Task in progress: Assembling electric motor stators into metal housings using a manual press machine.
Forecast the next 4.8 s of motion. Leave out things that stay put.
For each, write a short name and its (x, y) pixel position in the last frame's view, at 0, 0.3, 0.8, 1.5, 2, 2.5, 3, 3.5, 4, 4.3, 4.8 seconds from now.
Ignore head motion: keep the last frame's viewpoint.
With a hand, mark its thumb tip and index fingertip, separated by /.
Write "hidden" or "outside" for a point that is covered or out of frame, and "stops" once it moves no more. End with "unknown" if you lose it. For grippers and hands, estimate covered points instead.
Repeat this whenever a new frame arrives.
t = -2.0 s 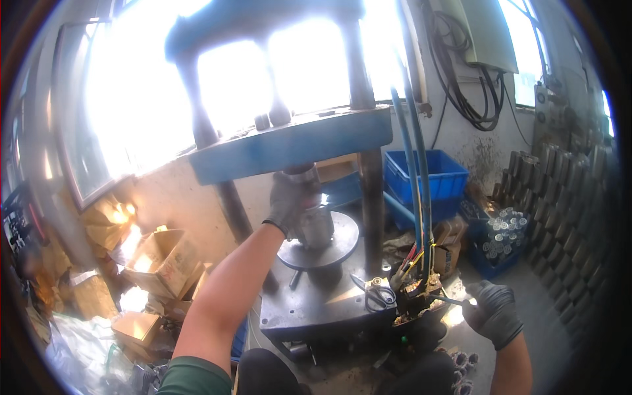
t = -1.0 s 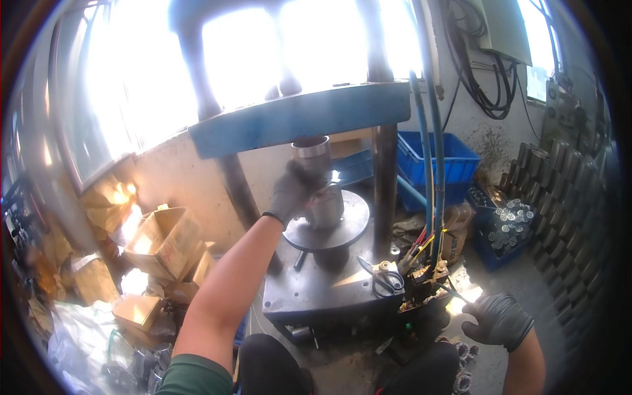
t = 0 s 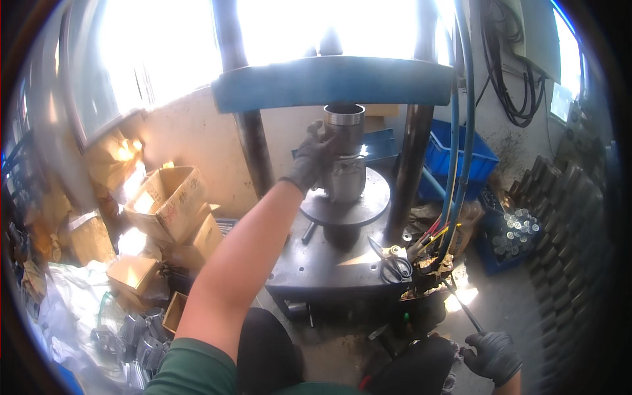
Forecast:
left hand: (345, 132)/(324, 125) (355, 135)/(332, 117) (355, 130)/(330, 117) (358, 131)/(330, 120) (356, 124)/(324, 117) (358, 123)/(325, 116) (360, 141)/(340, 141) (358, 140)/(329, 138) (357, 142)/(335, 140) (356, 140)/(331, 139) (358, 142)/(329, 141)
right hand: (465, 354)/(471, 343) (473, 349)/(473, 340) (481, 347)/(480, 336) (471, 364)/(470, 355) (478, 356)/(476, 348) (477, 355)/(478, 347) (476, 354)/(475, 347) (472, 357)/(472, 350) (469, 356)/(471, 351) (468, 362)/(466, 353) (468, 363)/(467, 357)

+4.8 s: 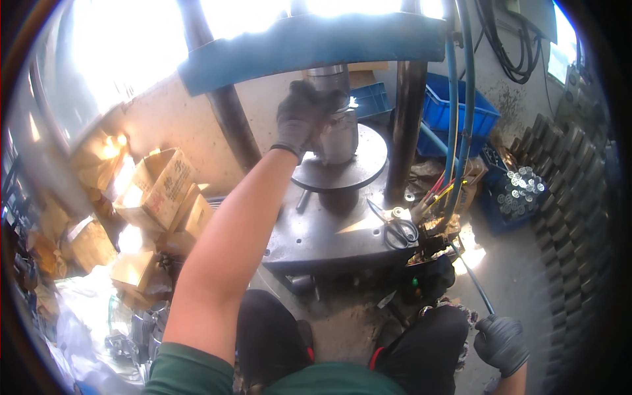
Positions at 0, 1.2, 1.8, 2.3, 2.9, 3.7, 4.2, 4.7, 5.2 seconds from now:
steel pressing sleeve: (328, 77) (320, 89) stops
press lever with ball knob: (477, 284) (481, 277) (477, 279) (483, 230) (478, 273) stops
left hand: (343, 96)/(312, 99) (347, 122)/(296, 106) (344, 121)/(310, 110) (341, 124)/(308, 111) (344, 128)/(306, 106) stops
right hand: (482, 335)/(480, 329) (491, 322)/(488, 318) (489, 328)/(485, 322) (530, 180)/(531, 159) (493, 320)/(489, 313) (488, 331)/(488, 328) (488, 330)/(492, 331) (491, 329)/(489, 326) (491, 327)/(488, 323)

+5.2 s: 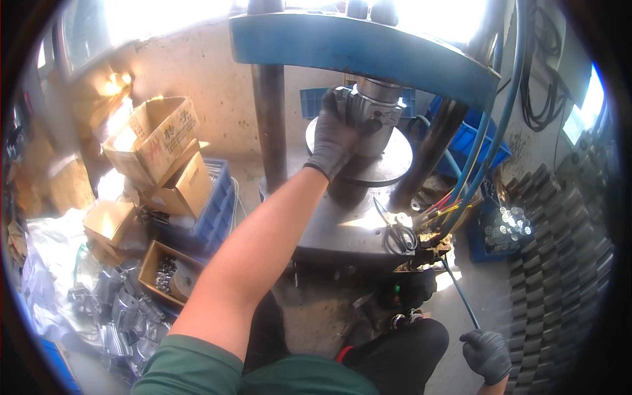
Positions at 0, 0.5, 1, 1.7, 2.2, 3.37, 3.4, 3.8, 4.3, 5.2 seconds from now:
press lever with ball knob: (463, 298) (464, 299) (463, 302) (464, 299) (465, 299) (465, 297) (465, 298) (476, 285) (463, 244) (466, 238)
left hand: (376, 123)/(342, 90) (377, 123)/(341, 90) (377, 123)/(344, 91) (382, 122)/(342, 91) (385, 121)/(339, 90) (382, 122)/(341, 92) (383, 121)/(342, 91) (381, 126)/(356, 91) (361, 119)/(328, 93) (389, 104)/(378, 92)
right hand: (466, 346)/(464, 342) (465, 347)/(464, 344) (466, 349)/(463, 344) (467, 347)/(464, 342) (469, 346)/(465, 340) (472, 342)/(468, 336) (473, 341)/(469, 335) (510, 292)/(510, 281) (514, 183)/(516, 180) (503, 189)/(507, 191)

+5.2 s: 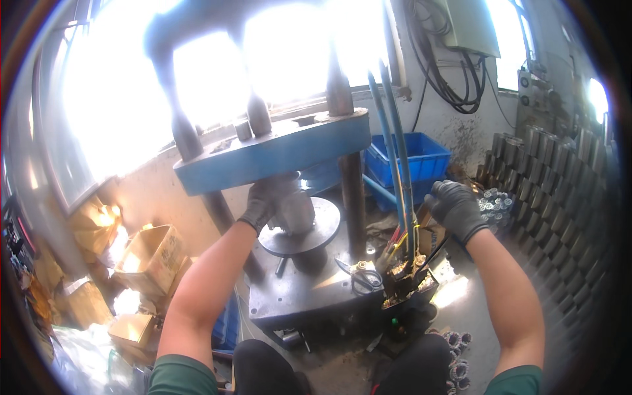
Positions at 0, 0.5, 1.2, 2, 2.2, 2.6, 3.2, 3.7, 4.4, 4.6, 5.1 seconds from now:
finned aluminium motor housing: (294, 210) (295, 207) (295, 207) (295, 207) (295, 207) (295, 207) (295, 207) (295, 207) (304, 222) (345, 293) (489, 371)
steel pressing sleeve: (283, 183) (282, 182) (284, 174) (267, 291) stops
press lever with ball knob: (436, 251) (438, 253) (437, 254) (444, 289) (423, 292) (460, 296) stops
left hand: (302, 187)/(294, 180) (276, 168)/(281, 170) (271, 160)/(277, 161) (277, 294)/(269, 294) (293, 292)/(280, 277) (344, 330)/(336, 304) (325, 323)/(331, 319) (355, 319)/(356, 309) (355, 316)/(355, 307) (349, 320)/(352, 310) (330, 349)/(336, 341)
right hand: (430, 196)/(437, 194) (431, 197)/(439, 197) (433, 199)/(442, 199) (471, 288)/(473, 278) (434, 318)/(432, 303) (345, 300)/(340, 282) (337, 332)/(324, 319) (327, 215)/(316, 192) (320, 240)/(317, 227) (369, 321)/(372, 298) (500, 361)/(501, 350)

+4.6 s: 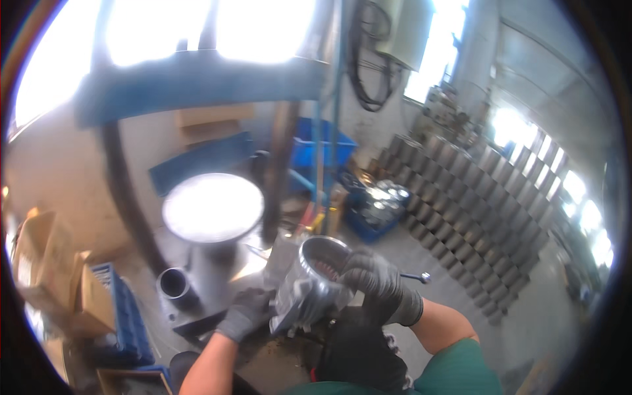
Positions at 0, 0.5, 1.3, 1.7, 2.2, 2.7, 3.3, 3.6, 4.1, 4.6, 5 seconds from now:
finned aluminium motor housing: (311, 283) (433, 330) (436, 379) (421, 374) (435, 375) (453, 364) stops
copper-wound stator: hidden hidden hidden hidden hidden hidden hidden hidden hidden (409, 387) (416, 337)
left hand: (276, 309)/(275, 298) (262, 343)/(264, 333) (242, 356)/(240, 349) (235, 354)/(229, 350) (229, 353)/(225, 346) (212, 355)/(209, 347) (224, 350)/(221, 347) (238, 347)/(237, 341) (271, 343)/(267, 334) (284, 342)/(285, 332) (291, 333)/(296, 322)
right hand: (335, 307)/(341, 283) (438, 321)/(433, 313) (435, 375)/(437, 372) (418, 380)/(415, 381) (433, 374)/(429, 379) (448, 362)/(445, 365) (415, 377)/(412, 379) (401, 389)/(405, 386) (402, 382)/(412, 383) (411, 373)/(422, 376) (411, 346)/(426, 325)

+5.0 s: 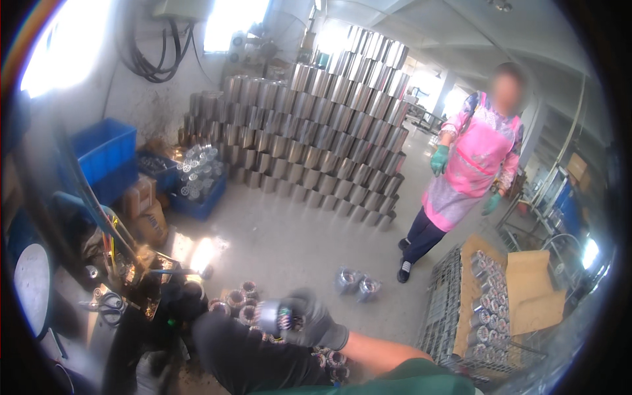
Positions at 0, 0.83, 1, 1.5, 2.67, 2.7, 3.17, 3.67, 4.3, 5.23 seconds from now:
copper-wound stator: (278, 317) (148, 362) (126, 365) (74, 366) (101, 333) (102, 332) (103, 334) (98, 339) (98, 341) (77, 349)
large metal scissors: (106, 306) (106, 306) (106, 306) (106, 306) (106, 306) (106, 306) (110, 304) (115, 315) (125, 259) (305, 316)
left hand: (168, 367)/(164, 353) (84, 386)/(87, 372) unknown

